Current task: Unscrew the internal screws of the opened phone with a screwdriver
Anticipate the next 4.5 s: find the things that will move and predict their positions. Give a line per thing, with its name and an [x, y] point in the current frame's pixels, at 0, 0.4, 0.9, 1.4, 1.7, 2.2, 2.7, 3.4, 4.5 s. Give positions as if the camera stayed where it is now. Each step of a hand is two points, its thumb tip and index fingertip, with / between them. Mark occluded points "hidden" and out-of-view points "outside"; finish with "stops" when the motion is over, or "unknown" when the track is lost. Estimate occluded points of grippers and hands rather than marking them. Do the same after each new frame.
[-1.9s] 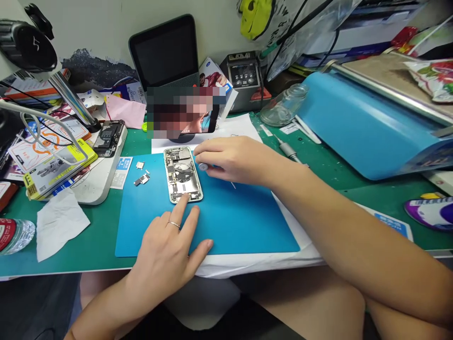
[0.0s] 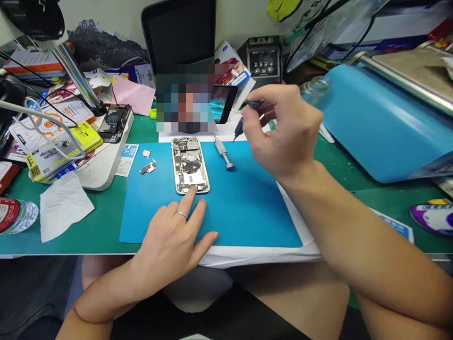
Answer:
dark gray precision screwdriver: [244, 119] [221, 139] [218, 134] [221, 144] [223, 148] [217, 152] [219, 145] [209, 179] [203, 165]
left hand: [215, 232]/[205, 203] [215, 232]/[203, 203] [214, 231]/[204, 202] [210, 231]/[204, 198] [202, 219]/[195, 189] [200, 216]/[192, 189] [199, 213]/[191, 186] [201, 219]/[194, 191] [202, 220]/[194, 192]
right hand: [250, 109]/[243, 100] [231, 125]/[229, 115] [206, 147]/[208, 115] [207, 154]/[223, 124] [208, 160]/[233, 122] [204, 165]/[219, 129] [202, 159]/[208, 120] [204, 185]/[214, 169] [196, 176]/[202, 156]

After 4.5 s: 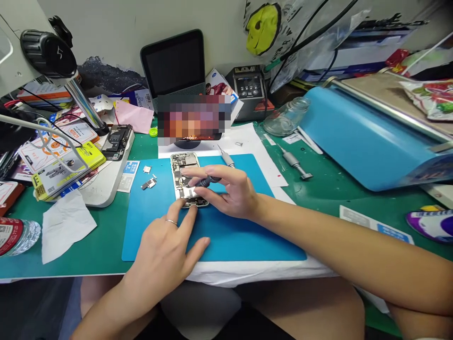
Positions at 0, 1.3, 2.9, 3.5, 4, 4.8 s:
dark gray precision screwdriver: [202, 182] [229, 194] stops
left hand: [205, 236]/[196, 208] [204, 235]/[196, 209] [205, 233]/[195, 207] [220, 238]/[208, 200] [216, 237]/[207, 200] [208, 235]/[199, 207]
right hand: [197, 193]/[201, 176] [204, 168]/[200, 158] unknown

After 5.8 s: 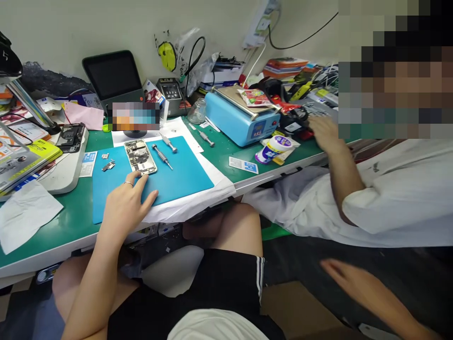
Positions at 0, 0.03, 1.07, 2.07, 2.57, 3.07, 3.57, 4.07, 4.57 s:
purple and white gum bottle: [273, 149] [273, 149] [231, 281] [198, 317] [201, 316] [207, 323] [207, 318] [200, 290] [202, 285]
left hand: [156, 190]/[148, 177] [156, 190]/[148, 177] [234, 320]/[220, 248] [212, 335]/[205, 318] [211, 332]/[198, 308] [217, 339]/[203, 319] [219, 334]/[206, 312] [224, 299]/[212, 270] [209, 279]/[216, 273]

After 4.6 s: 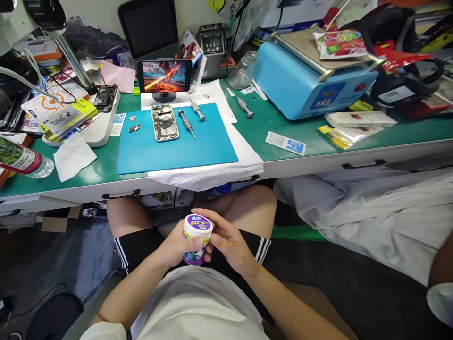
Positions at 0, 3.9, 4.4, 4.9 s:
purple and white gum bottle: [197, 237] [196, 264] [192, 254] [192, 268]
left hand: [205, 235]/[214, 234] [204, 274]/[204, 255] [203, 273]/[198, 247] [211, 281]/[203, 271]
right hand: [210, 235]/[195, 212] [245, 244]/[243, 247] unknown

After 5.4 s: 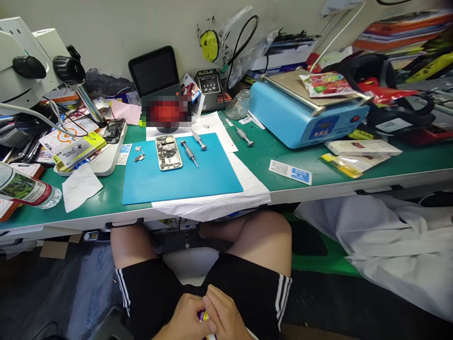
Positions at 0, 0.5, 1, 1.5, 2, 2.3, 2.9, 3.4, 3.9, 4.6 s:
purple and white gum bottle: [205, 319] [207, 323] [199, 276] [205, 282] [202, 297] [196, 296] [195, 296] [196, 298] [201, 299] [203, 296]
left hand: [219, 328]/[218, 313] [220, 326]/[218, 311] [212, 287]/[204, 262] [213, 293]/[209, 261] [211, 307]/[203, 266] [209, 305]/[202, 268] [206, 303]/[197, 267] [206, 305]/[198, 268] [208, 307]/[200, 267] [209, 306]/[206, 269]
right hand: [208, 298]/[209, 313] [214, 305]/[213, 322] [214, 286]/[202, 261] [211, 286]/[204, 260] [200, 301]/[190, 283] [198, 302]/[188, 282] [198, 299]/[188, 283] [200, 298]/[190, 285] [208, 282]/[196, 277] [210, 292]/[202, 294]

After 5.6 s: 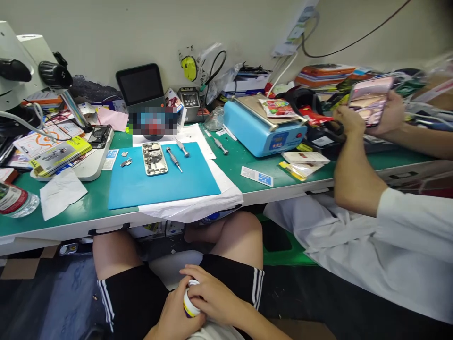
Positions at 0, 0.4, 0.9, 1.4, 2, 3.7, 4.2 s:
purple and white gum bottle: [191, 301] [193, 305] [190, 302] [188, 298] [193, 303] [228, 146] [221, 147]
right hand: [192, 299]/[189, 306] [200, 279]/[196, 282] outside [189, 298]/[185, 302] [193, 303]/[188, 301] unknown

